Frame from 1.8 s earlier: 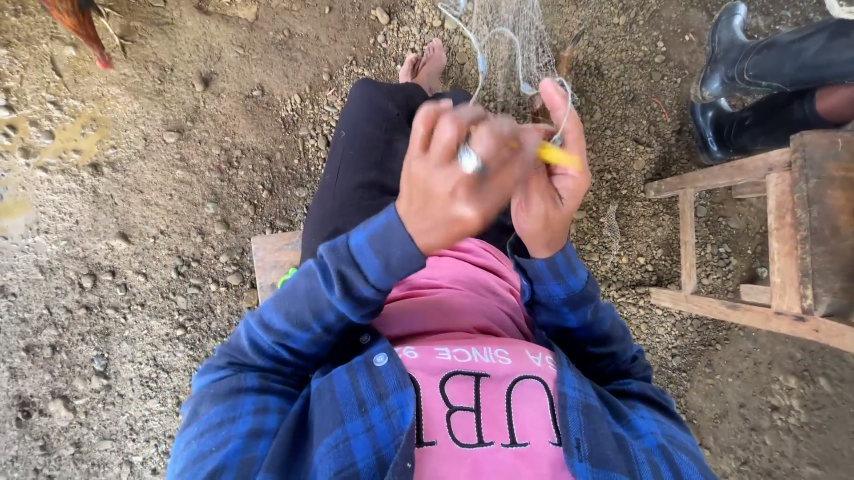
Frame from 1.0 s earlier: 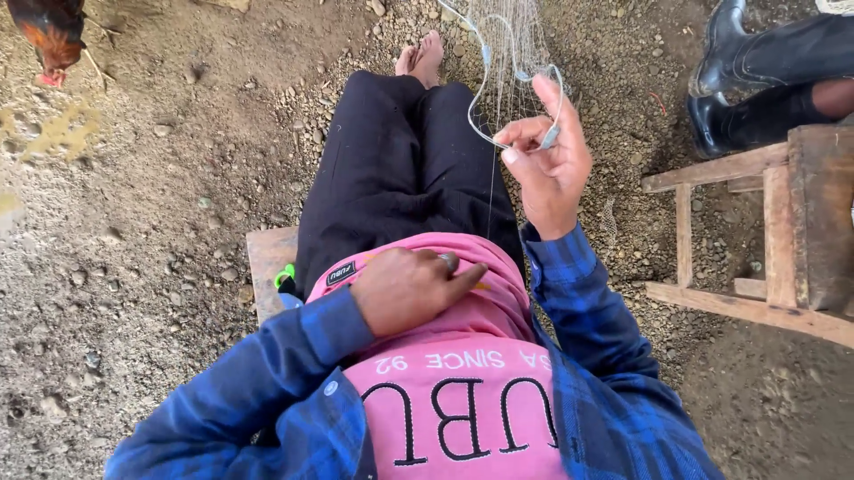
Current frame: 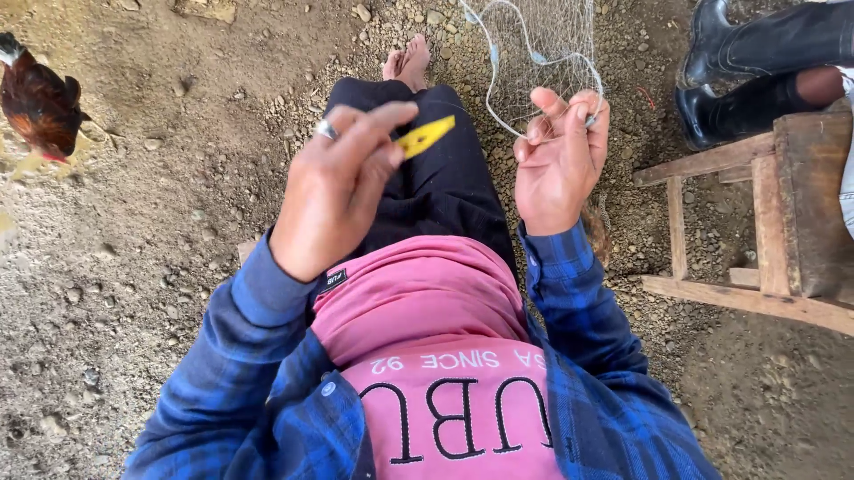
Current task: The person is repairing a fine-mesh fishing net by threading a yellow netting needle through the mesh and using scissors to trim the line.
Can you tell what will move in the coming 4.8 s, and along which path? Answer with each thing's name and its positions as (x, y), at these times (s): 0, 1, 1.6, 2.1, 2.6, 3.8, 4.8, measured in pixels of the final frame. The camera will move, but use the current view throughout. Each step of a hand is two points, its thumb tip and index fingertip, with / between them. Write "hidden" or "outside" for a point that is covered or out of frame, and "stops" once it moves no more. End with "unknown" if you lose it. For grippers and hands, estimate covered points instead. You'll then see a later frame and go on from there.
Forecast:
yellow netting needle: (407, 145) (512, 114) (682, 399) (682, 400) hidden (469, 118) (576, 98)
fine-mesh fishing net with weighted line: (544, 60) (530, 56) (529, 59) (537, 63) (532, 67) (526, 51) outside
left hand: (393, 152)/(412, 111) (495, 132)/(513, 91) (691, 389)/(739, 447) (685, 406)/(779, 462) (719, 476)/(780, 478) (470, 112)/(503, 106) (562, 87)/(535, 88)
right hand: (586, 109)/(576, 106) (567, 112)/(557, 109) (565, 110)/(562, 111) (576, 117)/(574, 115) (550, 144)/(563, 129) (551, 125)/(565, 68) (527, 144)/(547, 74)

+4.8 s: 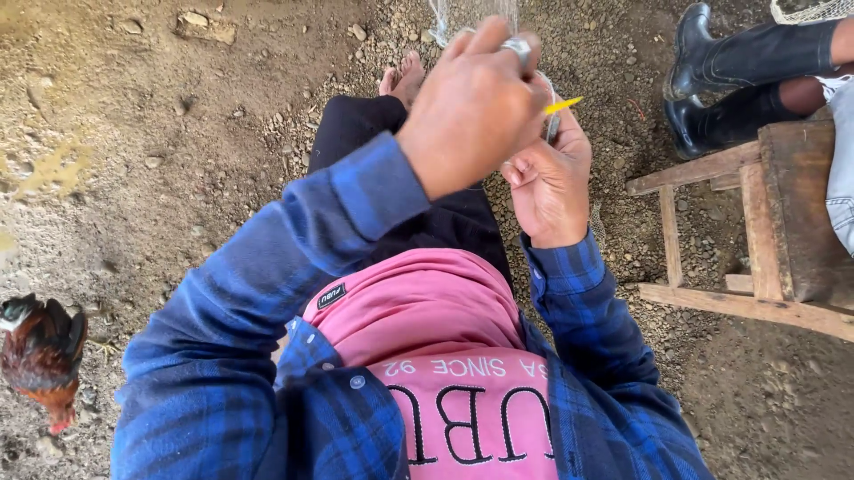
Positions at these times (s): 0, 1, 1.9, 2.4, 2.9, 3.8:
yellow netting needle: (550, 109) (506, 97) (423, 18) (444, 37) (466, 58) (424, 55)
fine-mesh fishing net with weighted line: (478, 16) (481, 22) (493, 66) (490, 65) (493, 84) (481, 39)
left hand: (536, 99)/(511, 101) (556, 105)/(572, 106) outside/(321, 21) unknown
right hand: (507, 153)/(524, 87) (528, 118)/(526, 99) (515, 128)/(502, 81) (512, 126)/(500, 81) (510, 126)/(496, 82) (503, 141)/(498, 78)

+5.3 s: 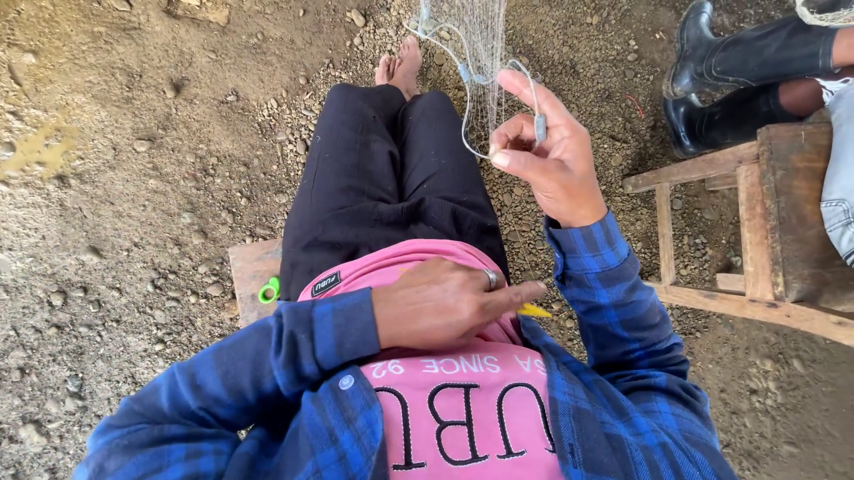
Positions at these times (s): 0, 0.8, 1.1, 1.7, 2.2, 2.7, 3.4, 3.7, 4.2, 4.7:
yellow netting needle: (523, 309) (549, 349) (557, 333) (462, 294) (562, 356) (477, 100) (483, 85) (487, 106) (538, 323) (443, 244)
fine-mesh fishing net with weighted line: (480, 64) (504, 58) (517, 60) (534, 71) (544, 65) (548, 24) (533, 57) (510, 47) (497, 60) (496, 73)
left hand: (487, 312)/(539, 286) (525, 355)/(579, 324) (527, 333)/(572, 306) (489, 306)/(503, 302) (538, 353)/(554, 346) (525, 107)/(561, 60) (520, 88)/(530, 111) (536, 138)/(556, 139) (562, 364)/(554, 358) (431, 247)/(437, 205)
right hand: (492, 151)/(507, 74) (520, 131)/(550, 70) (538, 142)/(562, 84) (566, 147)/(560, 147) (548, 157)/(568, 131) (560, 140)/(567, 117) (553, 143)/(550, 108) (534, 139)/(522, 112) (516, 131)/(508, 100) (511, 146)/(503, 107)

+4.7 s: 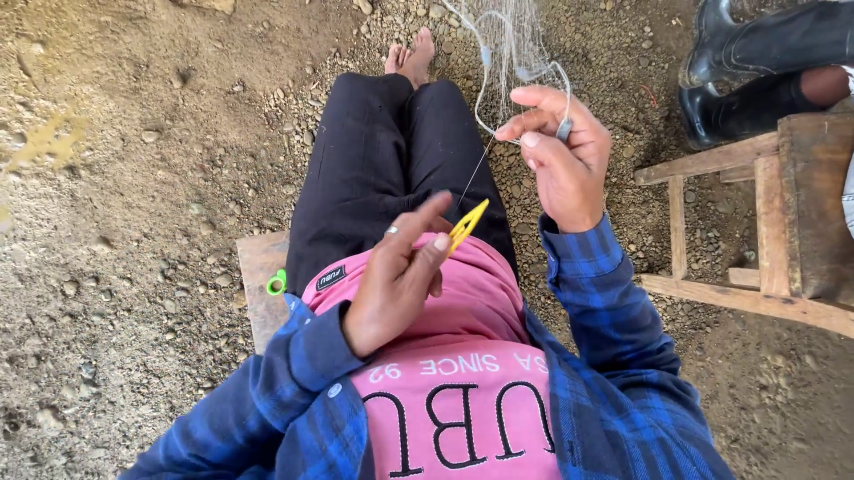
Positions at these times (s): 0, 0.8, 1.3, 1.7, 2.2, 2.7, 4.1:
yellow netting needle: (454, 237) (489, 262) (501, 228) (530, 193) (595, 306) (500, 59) (626, 371)
fine-mesh fishing net with weighted line: (511, 60) (500, 63) (543, 55) (569, 48) (576, 47) (585, 44) (573, 49)
left hand: (441, 240)/(448, 197) (475, 261)/(494, 234) (494, 231)/(494, 198) (513, 202)/(520, 171) (565, 305)/(605, 282) (543, 66)/(528, 85) (638, 348)/(620, 356)
right hand: (525, 136)/(517, 96) (502, 150)/(509, 103) (564, 110)/(565, 109) (603, 87)/(598, 88) (597, 89)/(594, 92) (602, 94)/(593, 99) (603, 100)/(605, 96)

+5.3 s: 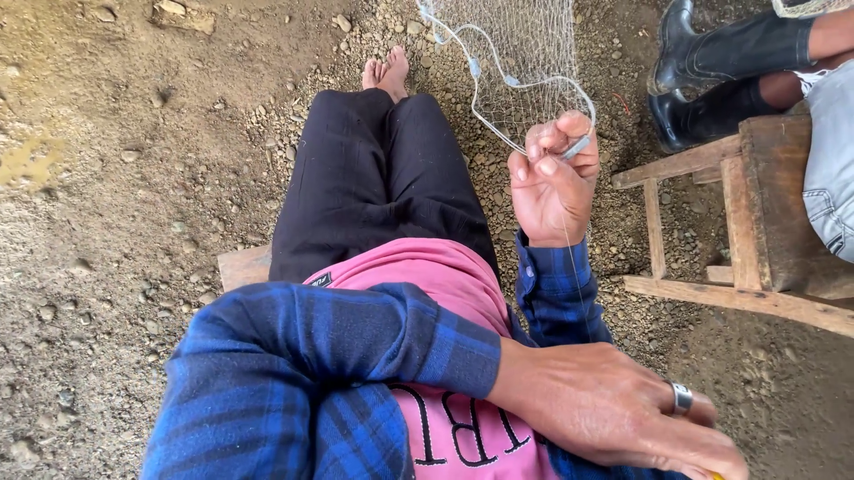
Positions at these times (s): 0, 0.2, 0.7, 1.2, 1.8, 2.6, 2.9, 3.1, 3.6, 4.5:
yellow netting needle: (713, 475) (727, 455) (776, 392) (447, 134) (446, 130) (443, 118) (473, 127) (508, 124) (538, 143) (421, 290)
fine-mesh fishing net with weighted line: (520, 69) (530, 71) (544, 61) (498, 54) (499, 52) (487, 54) (494, 52) (494, 49) (513, 42) (484, 69)
left hand: (681, 466)/(736, 463) (696, 472)/(766, 465) (770, 371)/(845, 421) (462, 131)/(495, 124) (447, 121)/(491, 118) (462, 133)/(487, 122) (495, 150)/(506, 141) (520, 142)/(541, 130) (585, 182)/(599, 173) (464, 299)/(473, 280)
right hand: (538, 163)/(565, 124) (539, 169)/(577, 141) (566, 152)/(582, 122) (538, 148)/(529, 95) (538, 148)/(531, 92) (517, 160)/(516, 93) (527, 159)/(511, 94) (520, 146)/(542, 121) (524, 140)/(537, 112) (497, 151)/(502, 110)

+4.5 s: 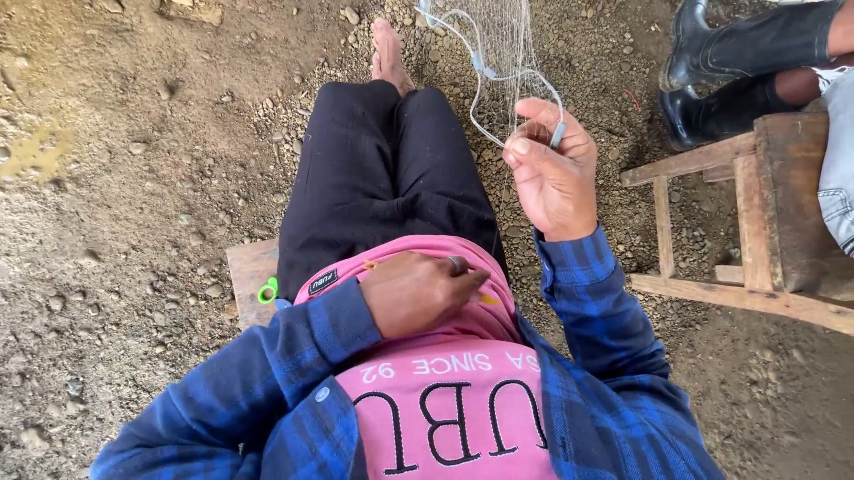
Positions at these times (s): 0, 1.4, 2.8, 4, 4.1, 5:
yellow netting needle: (434, 284) (609, 299) (532, 133) (503, 177) (540, 222) (552, 341)
fine-mesh fishing net with weighted line: (502, 60) (564, 59) (522, 47) (525, 58) (531, 61) (511, 68)
left hand: (477, 295)/(486, 275) (611, 298)/(604, 294) (569, 144)/(589, 114) (555, 252)/(539, 240) (556, 295)/(545, 293) (548, 337)/(556, 347)
right hand: (514, 144)/(519, 103) (599, 131)/(604, 122) (556, 148)/(553, 112) (544, 142)/(548, 141) (548, 142)/(556, 135) (521, 154)/(535, 144)

